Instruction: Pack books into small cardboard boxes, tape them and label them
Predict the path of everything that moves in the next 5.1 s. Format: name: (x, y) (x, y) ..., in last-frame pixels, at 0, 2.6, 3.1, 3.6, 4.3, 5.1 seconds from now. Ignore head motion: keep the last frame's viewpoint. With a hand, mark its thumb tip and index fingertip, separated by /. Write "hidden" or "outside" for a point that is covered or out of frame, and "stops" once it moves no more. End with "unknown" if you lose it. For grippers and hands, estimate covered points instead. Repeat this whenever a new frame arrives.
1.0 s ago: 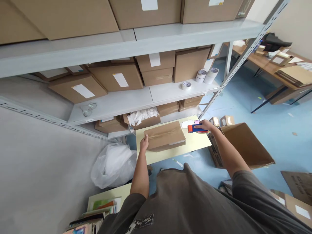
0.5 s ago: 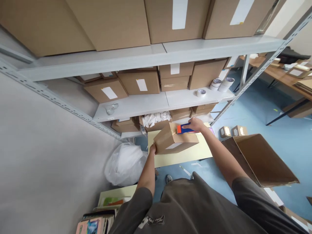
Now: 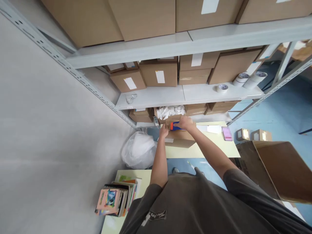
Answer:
small cardboard box: (179, 133) (189, 134) (186, 137) (183, 134) stops
orange and blue tape dispenser: (177, 125) (215, 144) stops
left hand: (168, 124)/(167, 123) (175, 132)/(173, 128) (173, 137)/(172, 135) (175, 143)/(170, 137) (204, 127)/(201, 123) (201, 127)/(198, 127)
right hand: (174, 125)/(180, 122) (209, 131)/(204, 131) unknown

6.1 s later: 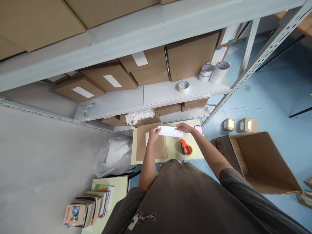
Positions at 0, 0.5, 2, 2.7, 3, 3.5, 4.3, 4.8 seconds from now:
white shipping label: (166, 131) (163, 128) (135, 147) (144, 153) (146, 154) (149, 152) (157, 148) (128, 137)
label backing paper: hidden hidden hidden hidden hidden hidden (162, 149) (151, 140)
left hand: (162, 127)/(158, 133) (157, 126)/(154, 132) (133, 152)/(137, 148) (142, 156)/(144, 153) (144, 157)/(146, 154) (150, 151)/(151, 148) (152, 145)/(154, 144) (124, 139)/(127, 139)
right hand: (175, 130)/(178, 131) (182, 126)/(181, 126) (140, 142)/(143, 142) (153, 149)/(155, 151) (155, 150)/(156, 152) (150, 152)/(152, 153) (166, 149)/(168, 150) (155, 138)/(158, 140)

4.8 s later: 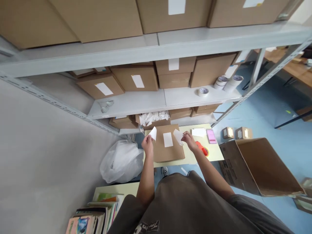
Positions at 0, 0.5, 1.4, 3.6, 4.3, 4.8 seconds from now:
small cardboard box: (166, 143) (166, 143) (166, 143) (166, 143) (162, 143) (153, 143)
white shipping label: (153, 133) (137, 140) (167, 140) (177, 149) (171, 150) hidden
label backing paper: (178, 136) (144, 124) hidden hidden hidden hidden
left hand: (150, 135)/(151, 136) (134, 141)/(137, 142) (165, 142)/(165, 143) (177, 151)/(176, 143) (170, 155)/(166, 146) (143, 154)/(142, 149)
right hand: (183, 134)/(185, 136) (144, 119)/(148, 120) (173, 140)/(175, 142) (179, 151)/(178, 144) (171, 151)/(173, 147) (155, 150)/(160, 143)

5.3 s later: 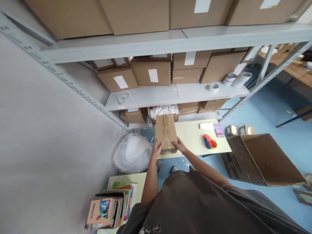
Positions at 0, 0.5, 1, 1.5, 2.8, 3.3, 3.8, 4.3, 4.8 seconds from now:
small cardboard box: (166, 133) (201, 122) (276, 130) outside (247, 153) stops
orange and blue tape dispenser: (210, 142) (210, 142) (210, 142) (210, 142) (210, 142) (210, 142) (209, 139) (211, 132) (209, 124)
left hand: (162, 141)/(160, 137) (192, 134)/(188, 127) (259, 135)/(252, 127) outside/(302, 148) (211, 121)/(207, 116) (201, 130)/(197, 126) (204, 138)/(200, 134) (204, 127)/(201, 124) (209, 118)/(206, 121)
right hand: (172, 141)/(172, 135) (206, 137)/(206, 130) (278, 145)/(278, 140) outside (231, 126)/(232, 120) (214, 131)/(214, 125) (207, 144)/(207, 142) (214, 137)/(213, 130) (212, 131)/(210, 124)

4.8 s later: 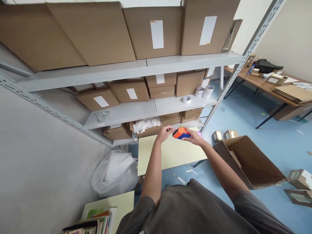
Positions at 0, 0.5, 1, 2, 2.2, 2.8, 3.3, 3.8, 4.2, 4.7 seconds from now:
orange and blue tape dispenser: (181, 133) (177, 127) (180, 114) (175, 103) stops
left hand: (175, 129)/(175, 131) (168, 122)/(169, 124) (173, 113)/(171, 111) (166, 122)/(165, 118) (162, 128)/(161, 124) (125, 193)/(120, 189) outside outside outside outside
right hand: (181, 139)/(181, 133) (178, 132)/(179, 127) (181, 117)/(182, 113) (176, 108)/(173, 104) (173, 119)/(169, 116) (137, 166)/(133, 167) (96, 230)/(85, 232) (95, 231)/(85, 233) (98, 229)/(85, 233) (102, 233)/outside

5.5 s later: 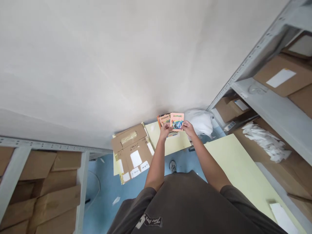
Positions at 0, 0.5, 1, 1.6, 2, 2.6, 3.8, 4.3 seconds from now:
small peach picture book: (177, 122) (247, 145) outside outside outside outside (243, 163) (236, 146)
left hand: (174, 127)/(171, 125) (234, 147)/(235, 138) (292, 189)/(292, 178) (298, 180)/(298, 172) (296, 172)/(297, 162) (311, 181)/(311, 171) (236, 158)/(231, 154) unknown
right hand: (180, 126)/(181, 122) (249, 156)/(251, 149) outside (301, 187)/(308, 185) outside outside (239, 165)/(238, 164) (237, 152)/(235, 151)

